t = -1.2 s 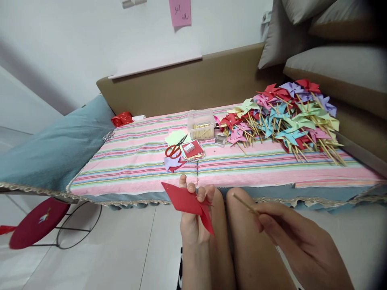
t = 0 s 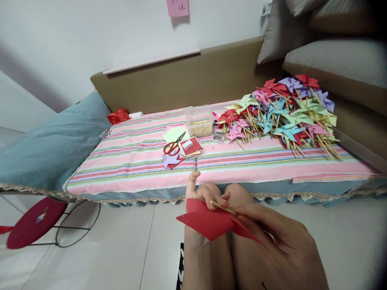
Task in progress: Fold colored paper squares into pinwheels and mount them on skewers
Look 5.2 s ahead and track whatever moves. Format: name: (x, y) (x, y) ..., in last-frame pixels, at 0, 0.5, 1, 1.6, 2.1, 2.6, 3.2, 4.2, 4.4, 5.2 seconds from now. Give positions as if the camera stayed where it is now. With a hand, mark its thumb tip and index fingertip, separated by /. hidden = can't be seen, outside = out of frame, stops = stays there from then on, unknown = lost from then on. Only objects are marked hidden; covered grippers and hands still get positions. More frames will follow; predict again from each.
red paper pinwheel: (214, 222) (216, 224) (217, 225) (218, 225) (218, 222) (221, 221) (226, 224) (227, 225) stops
left hand: (204, 196)/(198, 173) (205, 197)/(197, 174) (206, 198)/(197, 173) (206, 200)/(199, 173) (209, 198)/(200, 173) (211, 198)/(201, 177) (208, 205)/(202, 180) (214, 205)/(203, 182) (210, 197)/(204, 180) (214, 203)/(205, 183)
right hand: (238, 223)/(229, 215) (237, 224)/(229, 219) (242, 223)/(236, 217) (242, 221)/(235, 213) (242, 224)/(239, 216) (248, 225)/(243, 213) (247, 227)/(242, 212) (250, 227)/(244, 215) (249, 223)/(242, 214) (251, 226)/(245, 212)

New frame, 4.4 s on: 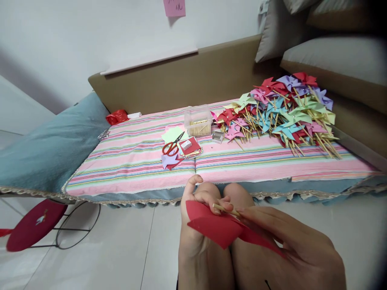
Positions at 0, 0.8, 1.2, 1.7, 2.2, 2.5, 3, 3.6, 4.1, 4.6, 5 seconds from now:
red paper pinwheel: (224, 228) (225, 227) (226, 226) (226, 227) (226, 228) (225, 228) (237, 198) (233, 209) (221, 233) (226, 235) (224, 235)
wooden skewer: (230, 212) (232, 211) (233, 211) (232, 212) (232, 212) (231, 213) (225, 207) (219, 200) (228, 219) (235, 216) (238, 210)
left hand: (206, 199)/(201, 182) (210, 205)/(202, 184) (211, 208)/(202, 184) (211, 205)/(201, 184) (215, 209)/(201, 184) (214, 212)/(200, 188) (227, 201)/(207, 178) (226, 207)/(221, 194) (212, 211)/(214, 212) (215, 214)/(212, 224) (213, 217)/(216, 227)
right hand: (246, 225)/(238, 215) (248, 227)/(241, 214) (250, 226)/(244, 214) (249, 229)/(242, 216) (249, 229)/(243, 213) (248, 230)/(243, 216) (240, 210)/(234, 204) (242, 214)/(233, 208) (249, 235)/(241, 221) (253, 231)/(247, 223) (257, 226)/(246, 219)

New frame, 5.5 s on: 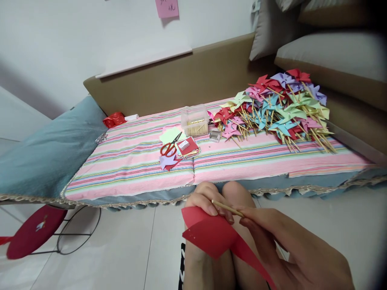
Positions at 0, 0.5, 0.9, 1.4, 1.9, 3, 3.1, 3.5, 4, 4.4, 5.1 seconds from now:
red paper pinwheel: (218, 235) (218, 233) (217, 230) (219, 231) (215, 248) (213, 253) (213, 253) (214, 254) (212, 237) (206, 183) (197, 191)
wooden skewer: (230, 209) (227, 208) (227, 208) (225, 215) (225, 227) (229, 231) (229, 230) (228, 231) (223, 222) (232, 203) (226, 207)
left hand: (205, 216)/(216, 217) (206, 208)/(215, 215) (207, 206)/(211, 213) (207, 209)/(209, 220) (198, 218)/(207, 215) (208, 228)/(219, 223) (209, 229)/(219, 225) (208, 232)/(216, 231) (204, 212)/(208, 214) (203, 183)/(200, 178) (191, 182)/(177, 178)
right hand: (248, 225)/(237, 217) (244, 228)/(239, 217) (244, 228)/(237, 214) (253, 228)/(239, 215) (255, 245)/(236, 227) (251, 251)/(235, 229) (252, 254)/(236, 228) (253, 253)/(236, 229) (249, 237)/(236, 221) (235, 206)/(227, 203) (232, 210)/(237, 225)

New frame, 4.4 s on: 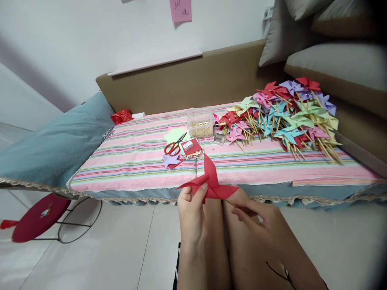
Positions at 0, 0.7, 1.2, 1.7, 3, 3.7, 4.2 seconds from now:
red paper pinwheel: (209, 183) (199, 190) (199, 196) (210, 175) (211, 171) stops
wooden skewer: (233, 205) (226, 209) (227, 217) (229, 201) (227, 201) (231, 196) (230, 195)
left hand: (206, 183)/(203, 177) (194, 181)/(180, 177) (191, 185)/(180, 178) (201, 188)/(189, 180) (204, 180)/(203, 180) (207, 182)/(208, 187) (205, 182)/(206, 186)
right hand: (236, 208)/(228, 204) (232, 212)/(236, 228) (233, 223)/(240, 241) (235, 210)/(233, 218) (230, 209)/(232, 221) (234, 205)/(236, 215) (233, 204)/(234, 212)

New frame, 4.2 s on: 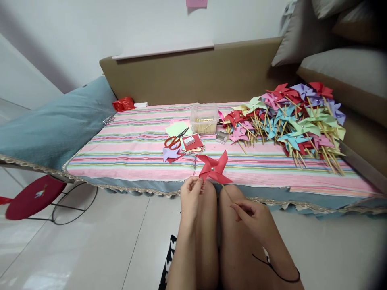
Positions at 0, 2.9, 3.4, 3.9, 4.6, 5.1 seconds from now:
red paper pinwheel: (213, 168) (318, 89) stops
red paper square: (193, 143) (193, 143) (193, 143) (193, 143) (189, 139) (196, 133)
small white labeled box: (189, 140) (189, 140) (189, 140) (186, 138) (175, 136) (184, 140)
left hand: (204, 178)/(205, 183) (201, 221)/(202, 203) (189, 211)/(188, 194) (187, 145)/(186, 139) (175, 135)/(177, 138) (185, 140)/(184, 140)

